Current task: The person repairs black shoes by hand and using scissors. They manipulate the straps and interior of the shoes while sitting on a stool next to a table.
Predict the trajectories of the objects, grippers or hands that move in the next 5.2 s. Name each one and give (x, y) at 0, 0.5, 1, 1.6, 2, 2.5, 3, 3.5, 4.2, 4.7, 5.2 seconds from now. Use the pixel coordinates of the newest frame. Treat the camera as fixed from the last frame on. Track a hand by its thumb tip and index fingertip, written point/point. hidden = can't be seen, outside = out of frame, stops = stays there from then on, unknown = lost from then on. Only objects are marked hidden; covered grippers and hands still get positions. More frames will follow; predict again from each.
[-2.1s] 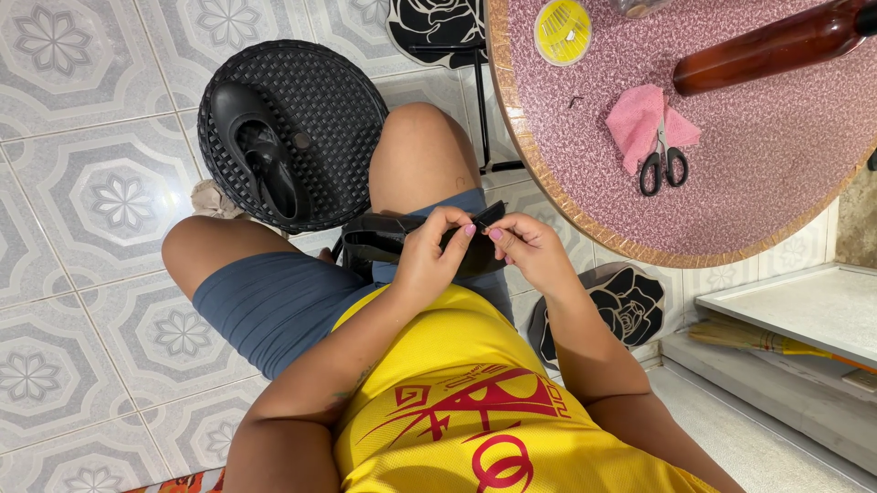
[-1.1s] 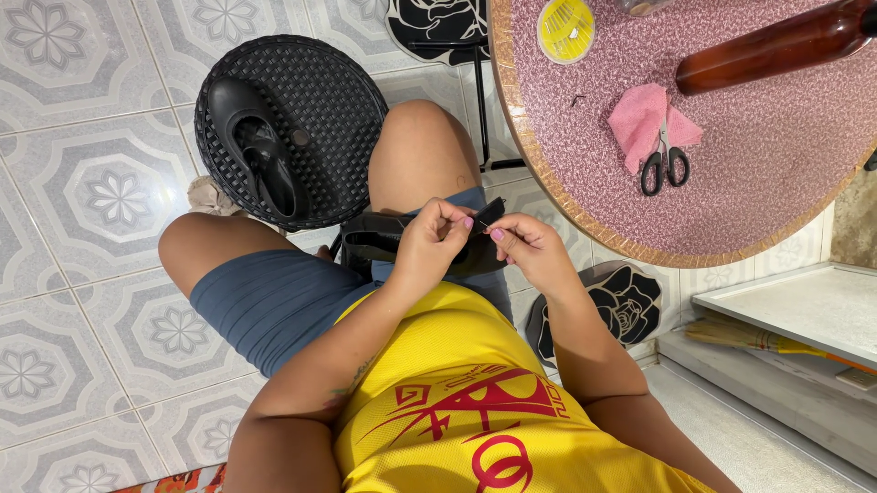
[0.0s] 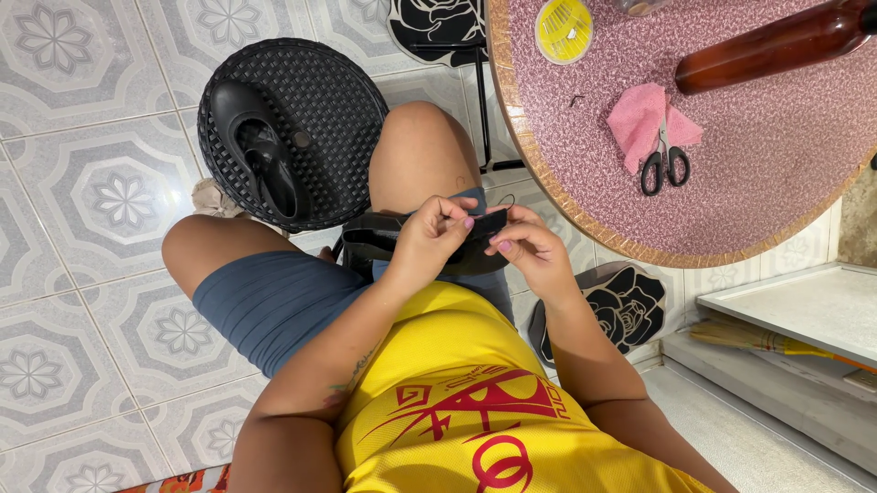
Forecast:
sewing needle with black thread: (482, 216) (488, 226) (487, 227) (488, 227) (504, 224) (489, 231) stops
left hand: (468, 223)/(463, 221) (475, 230)/(475, 222) (475, 233)/(471, 225) (478, 234)/(472, 233) (477, 227)/(471, 225) (478, 228)/(470, 223) (476, 230)/(470, 226) (478, 232)/(471, 228) (476, 234)/(471, 227) (471, 245)/(477, 232) (470, 234)/(465, 226)
right hand: (499, 244)/(495, 241) (502, 228)/(496, 225) (501, 229)/(495, 226) (504, 230)/(500, 228) (510, 231)/(509, 225) (498, 243)/(495, 235) (496, 240)/(491, 236) (494, 239)/(492, 232) (490, 242)/(487, 243) stops

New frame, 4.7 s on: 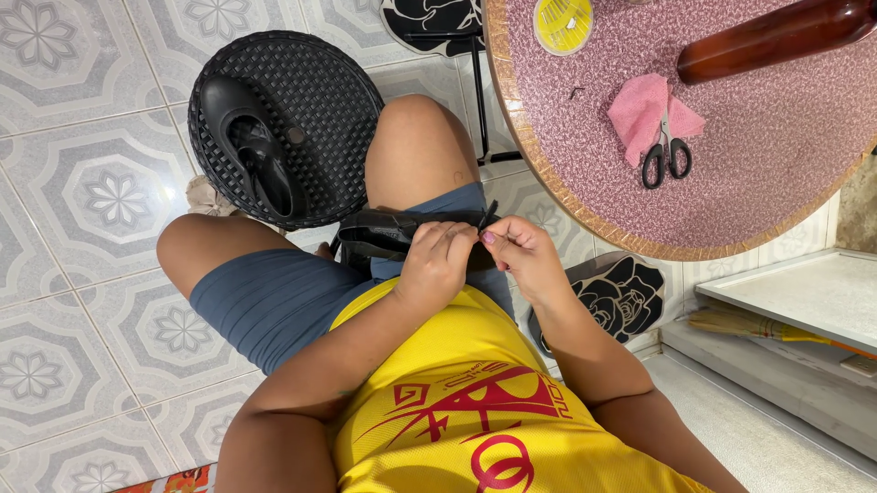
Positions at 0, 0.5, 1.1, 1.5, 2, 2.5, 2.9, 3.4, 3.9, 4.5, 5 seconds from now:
left hand: (468, 244)/(474, 231) (467, 232)/(462, 225) (460, 240)/(465, 230) (465, 235)/(457, 226) (459, 235)/(454, 228) (461, 238)/(460, 229) (463, 251)/(473, 234) (456, 238)/(461, 225) (464, 248)/(469, 239) (461, 235)/(460, 230) (466, 235)/(461, 223)

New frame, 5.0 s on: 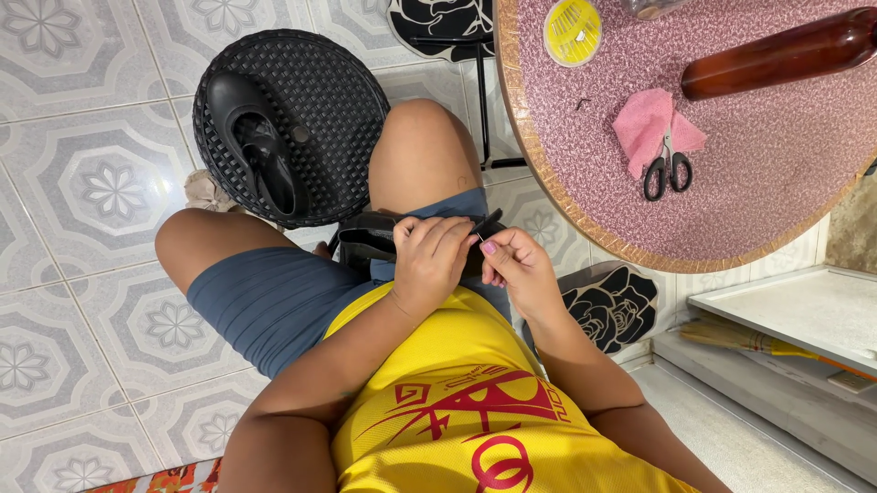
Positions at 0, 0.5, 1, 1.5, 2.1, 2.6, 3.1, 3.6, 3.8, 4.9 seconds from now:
sewing needle with black thread: (480, 238) (476, 238) (474, 238) (474, 233) (471, 233) (464, 233) (477, 239) (463, 254) (461, 261) (475, 228)
left hand: (473, 236)/(469, 225) (470, 238)/(467, 229) (465, 242)/(468, 228) (466, 229)/(460, 222) (461, 233)/(465, 223) (455, 224)/(455, 211) (467, 237)/(468, 227) (460, 241)/(469, 233) (463, 249)/(472, 243) (465, 248)/(476, 230)
right hand: (490, 246)/(486, 251) (484, 247)/(483, 248) (483, 241)/(482, 242) (484, 247)/(481, 248) (482, 241)/(478, 242) (479, 262)/(472, 255) (506, 239)/(506, 222) (575, 282)/(578, 264) (511, 237)/(500, 226) (482, 244)/(482, 247)

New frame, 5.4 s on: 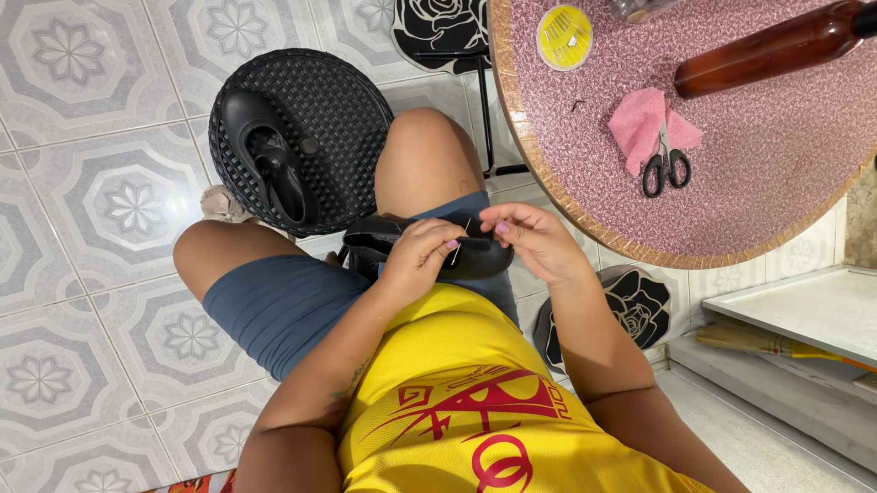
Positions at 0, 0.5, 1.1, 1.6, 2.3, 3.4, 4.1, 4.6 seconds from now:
sewing needle with black thread: (460, 242) (461, 253) (480, 229) (476, 225) (544, 173) (512, 205) (491, 270) (487, 272)
left hand: (455, 243)/(461, 235) (462, 245)/(466, 239) (461, 246)/(467, 242) (459, 243)/(463, 237) (453, 244)/(457, 241) (466, 262)/(465, 250) (474, 261)/(461, 272) (471, 263)/(454, 280)
right hand: (507, 224)/(493, 213) (484, 238)/(478, 230) (480, 228)/(487, 219) (489, 219)/(482, 215) (551, 177)/(552, 173) (517, 207)/(512, 202) (506, 276)/(503, 266) (504, 279)/(499, 268)

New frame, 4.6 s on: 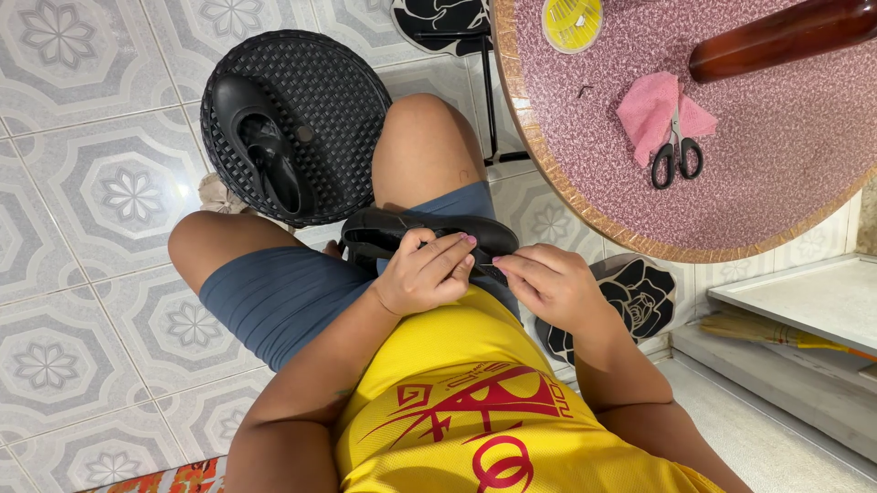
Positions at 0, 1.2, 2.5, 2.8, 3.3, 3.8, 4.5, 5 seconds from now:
sewing needle with black thread: (486, 264) (484, 260) (484, 246) hidden hidden hidden hidden hidden
left hand: (470, 255)/(452, 273) (469, 253)/(454, 269) (478, 250)/(476, 246) (477, 250)/(473, 250) (476, 252)/(468, 255) (468, 240)/(464, 244) (467, 238)/(461, 241) (461, 232)/(458, 234)
right hand: (504, 272)/(498, 260) (510, 270)/(495, 254) (491, 249)/(491, 245) (487, 248)/(487, 244) (483, 254)/(484, 247) (488, 251)/(486, 239) (479, 243)/(481, 237) (476, 239)/(477, 229)

